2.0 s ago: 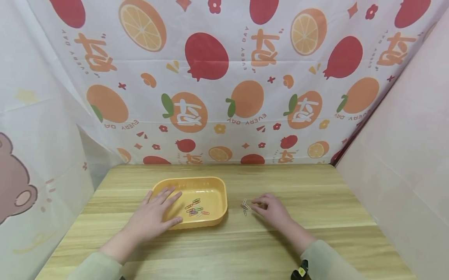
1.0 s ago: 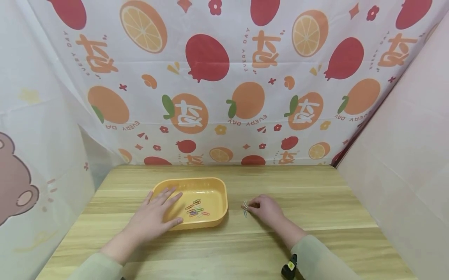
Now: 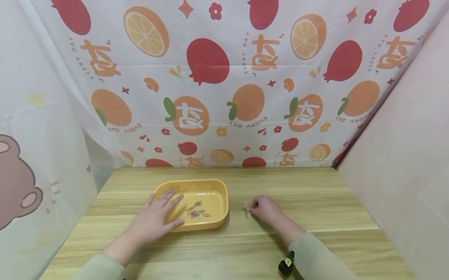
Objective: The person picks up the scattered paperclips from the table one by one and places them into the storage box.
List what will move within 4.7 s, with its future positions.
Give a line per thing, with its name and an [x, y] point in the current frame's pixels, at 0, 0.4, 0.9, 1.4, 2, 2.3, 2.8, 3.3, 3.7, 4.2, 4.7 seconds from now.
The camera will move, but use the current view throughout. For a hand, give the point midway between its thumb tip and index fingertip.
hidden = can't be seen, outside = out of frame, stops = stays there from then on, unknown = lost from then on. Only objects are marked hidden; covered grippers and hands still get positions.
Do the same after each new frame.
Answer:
pale pink paperclip: hidden hidden hidden hidden hidden hidden [249, 208] [249, 209] [249, 208] [249, 202] [237, 193]
right hand: [239, 212] [241, 212] [240, 212] [241, 212] [240, 213] [240, 213] [238, 212] [238, 213] [239, 210] [239, 204] [225, 193]

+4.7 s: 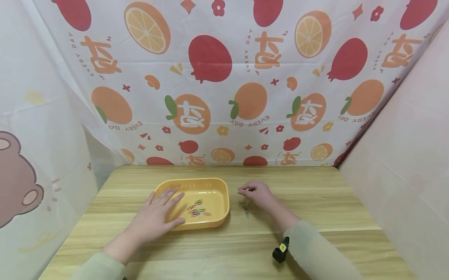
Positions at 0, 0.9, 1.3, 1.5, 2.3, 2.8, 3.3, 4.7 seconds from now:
pale pink paperclip: [238, 192] [207, 192] [205, 207] [206, 210] stops
right hand: [226, 192] [195, 192] [193, 208] [196, 211] [191, 206] [200, 193] [229, 201] [237, 217]

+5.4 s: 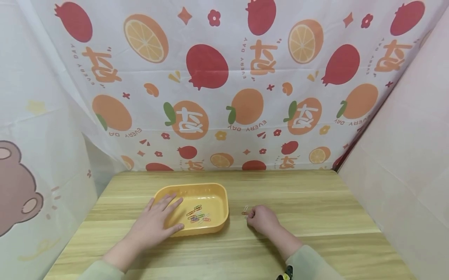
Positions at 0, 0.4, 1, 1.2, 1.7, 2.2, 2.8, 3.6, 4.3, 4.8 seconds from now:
blue paperclip: [247, 220] [246, 221] [246, 221] [246, 221] [246, 221] [246, 221] [246, 222] [247, 215] [235, 204] [212, 196]
right hand: [239, 222] [239, 223] [240, 224] [239, 224] [237, 226] [237, 224] [236, 225] [237, 218] [225, 205] [201, 198]

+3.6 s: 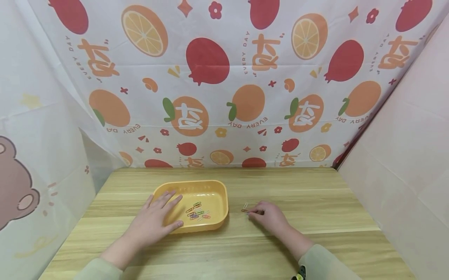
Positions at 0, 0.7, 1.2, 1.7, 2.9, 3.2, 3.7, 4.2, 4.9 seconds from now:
blue paperclip: [247, 213] [235, 202] [212, 194] [199, 198] [204, 207] stops
right hand: [236, 216] [225, 203] [201, 196] [188, 201] [194, 211] [192, 208] [192, 200] [208, 194] [241, 206]

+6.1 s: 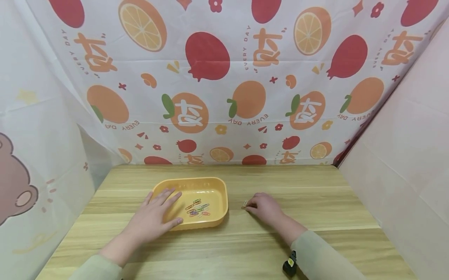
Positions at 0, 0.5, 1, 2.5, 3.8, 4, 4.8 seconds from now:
dark red paperclip: [244, 208] [244, 208] [244, 208] [243, 201] [200, 190] [197, 191] hidden
right hand: [234, 210] [234, 210] [234, 211] [233, 204] [188, 192] [186, 194] [190, 205]

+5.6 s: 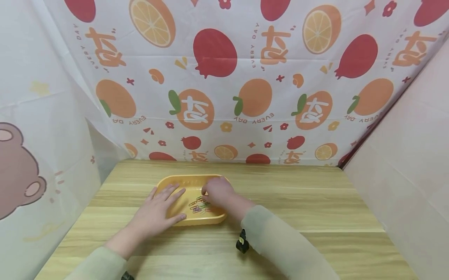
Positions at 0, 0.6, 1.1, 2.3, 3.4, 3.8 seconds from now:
right hand: [191, 198] [200, 191] [226, 196] [236, 201] stops

